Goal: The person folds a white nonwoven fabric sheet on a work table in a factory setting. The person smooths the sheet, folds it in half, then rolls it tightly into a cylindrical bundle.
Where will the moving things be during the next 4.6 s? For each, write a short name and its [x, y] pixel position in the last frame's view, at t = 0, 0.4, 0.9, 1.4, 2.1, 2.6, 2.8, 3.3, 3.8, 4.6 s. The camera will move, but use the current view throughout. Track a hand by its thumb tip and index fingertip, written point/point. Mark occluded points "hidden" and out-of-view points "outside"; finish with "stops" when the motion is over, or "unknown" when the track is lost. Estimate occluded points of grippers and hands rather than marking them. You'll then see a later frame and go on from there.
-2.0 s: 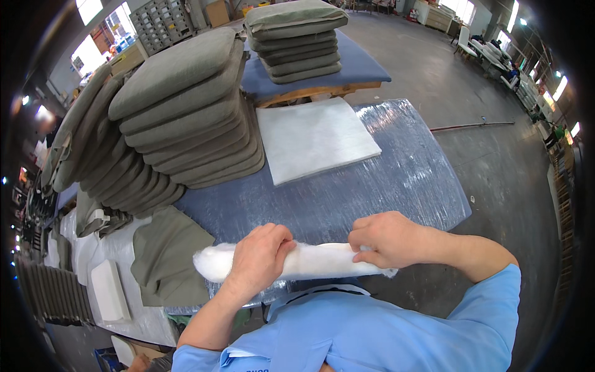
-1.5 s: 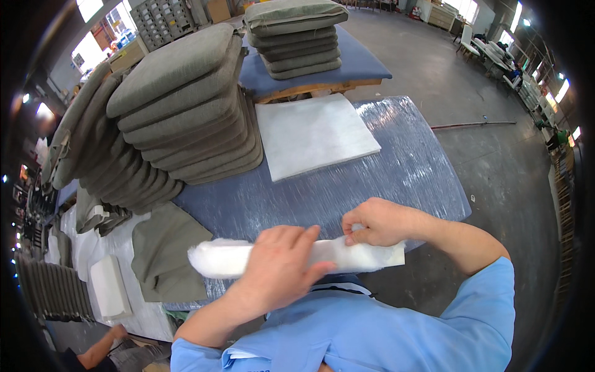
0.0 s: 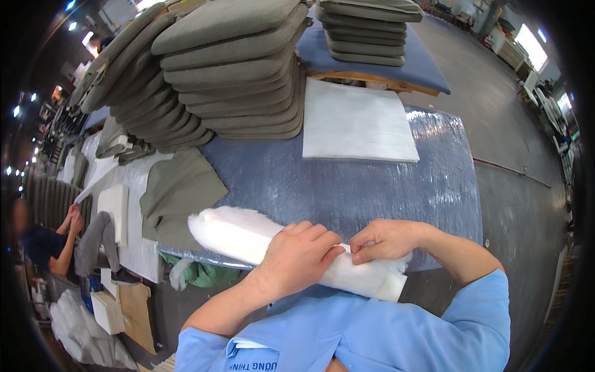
white foam pad wrapped in nonwoven sheet: [297, 253] [297, 254] [300, 255] [298, 256] [298, 260] [289, 252] [289, 250] [258, 265] [260, 269] [258, 270]
small wad of white fiber scraps: [398, 264] [391, 253] [405, 269] [399, 276] [373, 254] [366, 237] [344, 235] [301, 242] [257, 247] [243, 241]
left hand: [338, 251]/[332, 249] [347, 302]/[364, 276] [358, 296]/[372, 271] [331, 297]/[342, 270] [297, 273]/[291, 249] [312, 247]/[299, 239] [283, 258]/[271, 228] [237, 254]/[211, 219] [236, 257]/[215, 218] [237, 267]/[211, 231]
right hand: [354, 264]/[358, 262] [355, 244]/[359, 242] [373, 267]/[374, 267] [367, 269]/[368, 267] [348, 242]/[351, 242] [338, 225]/[338, 224] [312, 223]/[306, 222] [210, 231]/[227, 229] [225, 225]/[237, 239] [225, 236]/[225, 230]

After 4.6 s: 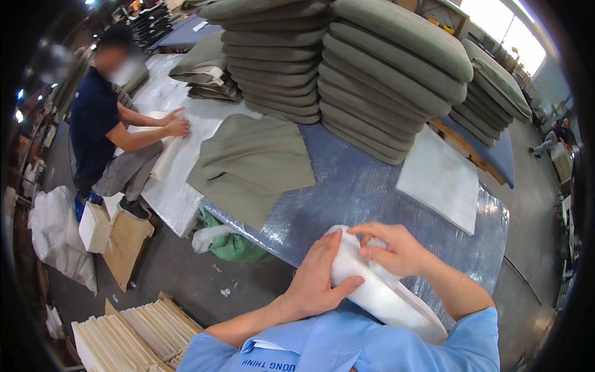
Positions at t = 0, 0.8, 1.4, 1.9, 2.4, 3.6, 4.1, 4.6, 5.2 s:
white foam pad wrapped in nonwoven sheet: [386, 293] [372, 290] [370, 292] [366, 286] [361, 285] [359, 287] [373, 296] [390, 306] [389, 305]
small wad of white fiber scraps: [381, 260] [389, 271] [395, 280] hidden hidden hidden [384, 274] [388, 278] hidden
left hand: [358, 282]/[339, 233] [345, 273]/[363, 225] [360, 253]/[365, 245] [344, 259]/[360, 249] [358, 244]/[355, 253] [364, 223]/[358, 252] [356, 276]/[335, 240] [371, 284]/[350, 239] [367, 288]/[346, 239]
right hand: [363, 248]/[361, 241] [355, 257]/[365, 256] [346, 275]/[362, 245] [355, 252]/[366, 255] [350, 267]/[367, 256] [355, 261]/[359, 259] [359, 248]/[360, 262] [370, 263]/[370, 257] [371, 269]/[367, 266]

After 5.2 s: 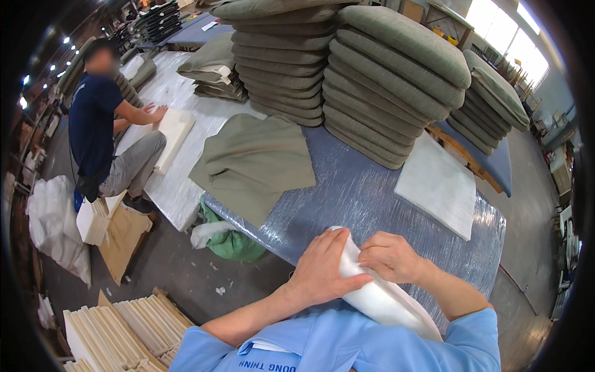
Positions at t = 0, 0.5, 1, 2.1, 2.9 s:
white foam pad wrapped in nonwoven sheet: [386, 296] [388, 297] [385, 293] [366, 287] [372, 254]
small wad of white fiber scraps: hidden hidden [384, 261] [390, 237] [273, 265]
left hand: [364, 278]/[343, 230] [364, 277]/[345, 229] [365, 277]/[345, 228] [334, 203]/[343, 188] [269, 259]/[262, 251]
right hand: [367, 261]/[364, 258] [348, 264]/[359, 261] [363, 246]/[368, 247] [386, 224]/[386, 221] [383, 266]/[379, 208]

